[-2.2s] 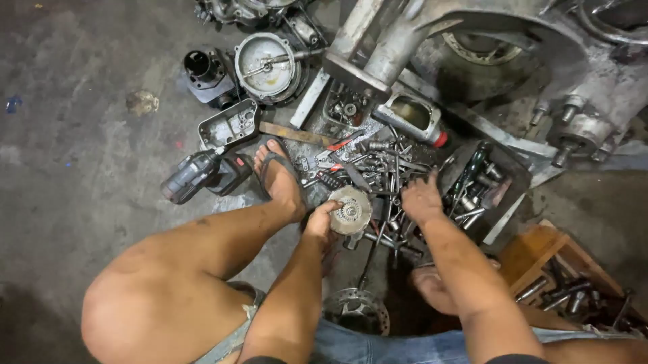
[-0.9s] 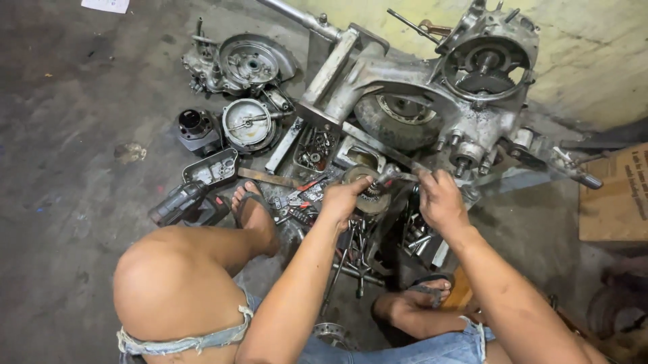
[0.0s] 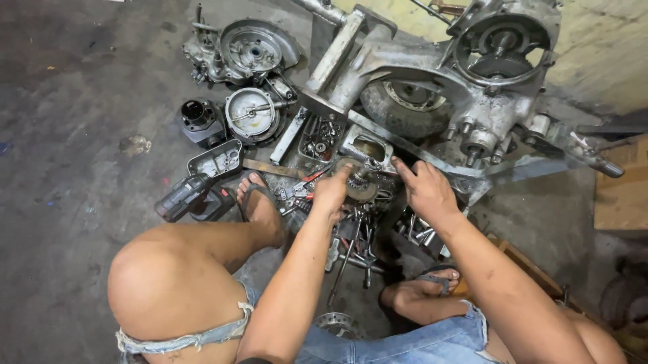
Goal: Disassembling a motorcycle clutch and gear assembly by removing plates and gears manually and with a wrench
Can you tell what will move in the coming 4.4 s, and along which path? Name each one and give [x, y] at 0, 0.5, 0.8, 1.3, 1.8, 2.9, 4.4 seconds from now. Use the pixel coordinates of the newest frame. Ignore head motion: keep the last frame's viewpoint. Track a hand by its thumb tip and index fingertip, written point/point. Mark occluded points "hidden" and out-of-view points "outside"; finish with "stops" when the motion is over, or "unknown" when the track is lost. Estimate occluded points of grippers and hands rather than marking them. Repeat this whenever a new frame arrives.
clutch plate stack with centre gear: [357, 181] [401, 142] [432, 150] [422, 146] [419, 160] [435, 168] [423, 163]
long combination wrench: [395, 171] [467, 135] [510, 141] [499, 174] [461, 260] [533, 140] [593, 231]
left hand: [349, 170]/[340, 181] [362, 120]/[389, 129] [387, 124]/[420, 116] [393, 121]/[420, 125] [387, 126]/[424, 128] [398, 140]/[450, 134] [385, 139]/[435, 129]
right hand: [406, 178]/[396, 165] [485, 140]/[467, 118] [524, 146]/[506, 117] [499, 206]/[497, 154] [468, 251]/[443, 224] [583, 123]/[577, 131] [609, 195]/[560, 207]

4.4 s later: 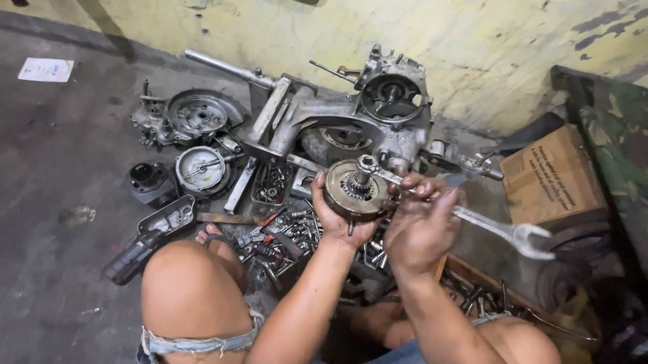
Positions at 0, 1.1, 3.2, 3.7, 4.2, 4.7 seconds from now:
clutch plate stack with centre gear: [355, 188] [379, 213] [342, 199] [379, 164] [383, 154] [371, 158]
long combination wrench: [458, 210] [435, 145] hidden hidden hidden hidden
left hand: [323, 173]/[360, 162] [353, 190]/[384, 189] [311, 183]/[358, 174] [344, 138]/[379, 135] [354, 130]/[376, 136] [361, 157]/[369, 151]
right hand: [459, 185]/[436, 198] [426, 122]/[413, 129] [377, 174]/[374, 176] [415, 169]/[415, 155] [413, 149]/[414, 141] [389, 155]/[395, 145]

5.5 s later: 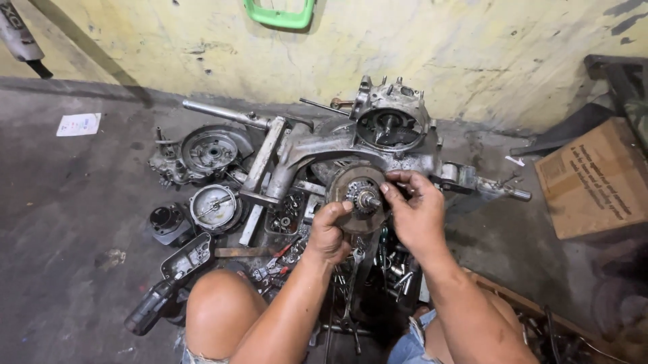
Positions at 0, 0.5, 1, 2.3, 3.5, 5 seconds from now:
clutch plate stack with centre gear: [359, 197] [360, 206] [365, 203] [388, 204] [366, 199] [285, 224]
left hand: [347, 206]/[353, 201] [362, 213]/[360, 202] [357, 211]/[357, 205] [370, 191]/[387, 187] [335, 183]/[359, 176] [240, 221]/[270, 199]
right hand: [381, 189]/[386, 181] [379, 194]/[384, 187] [392, 188]/[400, 184] [413, 182]/[413, 182] [426, 177]/[425, 174] [362, 194]/[364, 193]

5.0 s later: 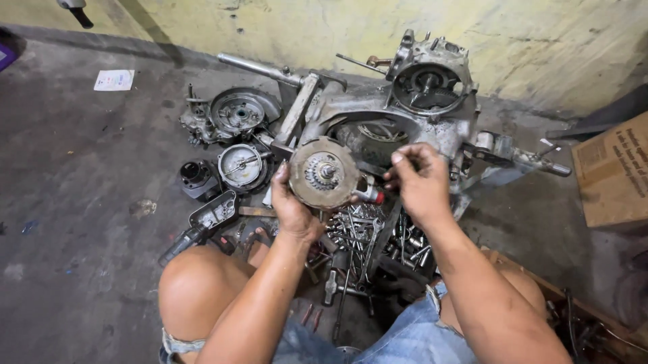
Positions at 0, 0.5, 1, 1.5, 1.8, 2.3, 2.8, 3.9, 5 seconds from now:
clutch plate stack with centre gear: [323, 173] [325, 215] [314, 219] [310, 206] [318, 199] [380, 190] [420, 197] [420, 200] [452, 191]
left hand: [282, 165]/[310, 149] [298, 196]/[320, 199] [291, 211]/[311, 210] [288, 202]/[307, 198] [297, 195]/[314, 193] [344, 176]/[372, 170] [379, 191]/[416, 190] [376, 186]/[422, 182] [382, 179]/[423, 174]
right hand: [399, 154]/[401, 153] [355, 177]/[354, 178] [340, 194]/[342, 194] [331, 191]/[332, 191] [328, 190]/[324, 189] [392, 207]/[401, 173] [412, 212]/[434, 186] [414, 214]/[436, 190] [455, 196]/[464, 181]

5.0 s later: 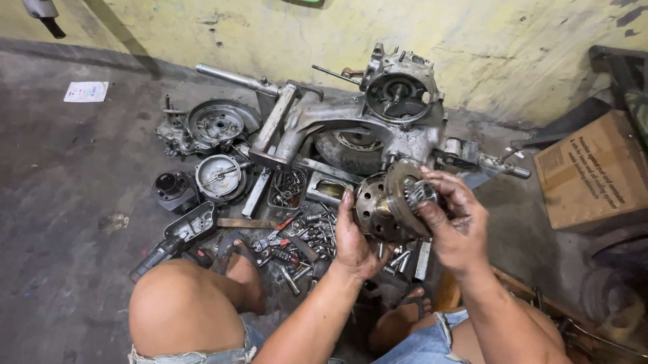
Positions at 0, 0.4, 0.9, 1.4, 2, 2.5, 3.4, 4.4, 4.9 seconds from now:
clutch plate stack with centre gear: [411, 198] [428, 194] [433, 188] [437, 186] [432, 184] [431, 182] [428, 182] [425, 189] [412, 198]
perforated clutch base with shaft: [377, 206] [386, 209] [388, 204] [390, 205] [383, 200] [376, 195] [367, 192] [367, 190] [372, 191]
left hand: [346, 189]/[386, 182] [349, 191]/[388, 183] [358, 191]/[390, 186] [362, 199]/[384, 197] [359, 191]/[384, 187] [344, 185]/[375, 178] [369, 203]/[370, 194] [363, 195]/[372, 186] [353, 192]/[377, 187]
right hand: [414, 203]/[422, 188] [446, 192]/[441, 183] [460, 183]/[446, 190] [464, 179]/[448, 189] [455, 180]/[440, 179] [453, 181]/[440, 171] [451, 178]/[436, 164] [452, 185]/[431, 178] [416, 209]/[423, 184]

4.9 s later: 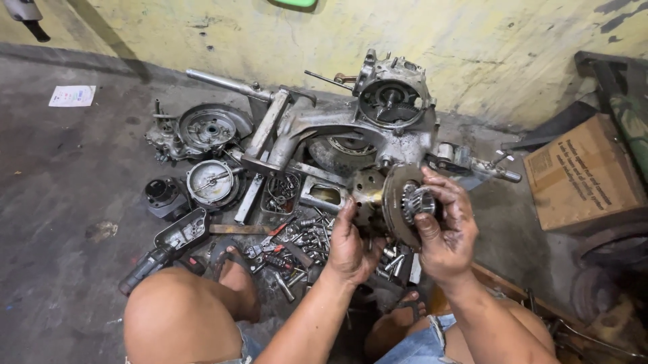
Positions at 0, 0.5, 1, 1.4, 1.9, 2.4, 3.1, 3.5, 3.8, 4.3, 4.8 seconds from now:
clutch plate stack with centre gear: [408, 204] [405, 211] [375, 224] [368, 227] [373, 235] [375, 238] [367, 228] [379, 225] stops
perforated clutch base with shaft: [369, 197] [370, 191] [367, 185] [357, 180] [360, 189] [360, 189] [341, 189] [355, 189] stops
left hand: [350, 197]/[373, 193] [358, 205]/[381, 204] [329, 197]/[378, 193] [329, 194]/[370, 189] [347, 199]/[377, 195] [348, 200]/[377, 197] [328, 197]/[364, 193] [341, 191]/[379, 191] [343, 194]/[377, 191] [344, 195]/[374, 187] [349, 203]/[372, 192]
right hand: [413, 215]/[419, 190] [404, 230]/[419, 195] [375, 242]/[384, 204] [364, 254]/[374, 206] [361, 278]/[367, 196] [363, 277]/[366, 203] [358, 279]/[387, 194] [367, 267]/[400, 186] [372, 264]/[406, 180] [420, 253]/[403, 197] [373, 265]/[397, 210]

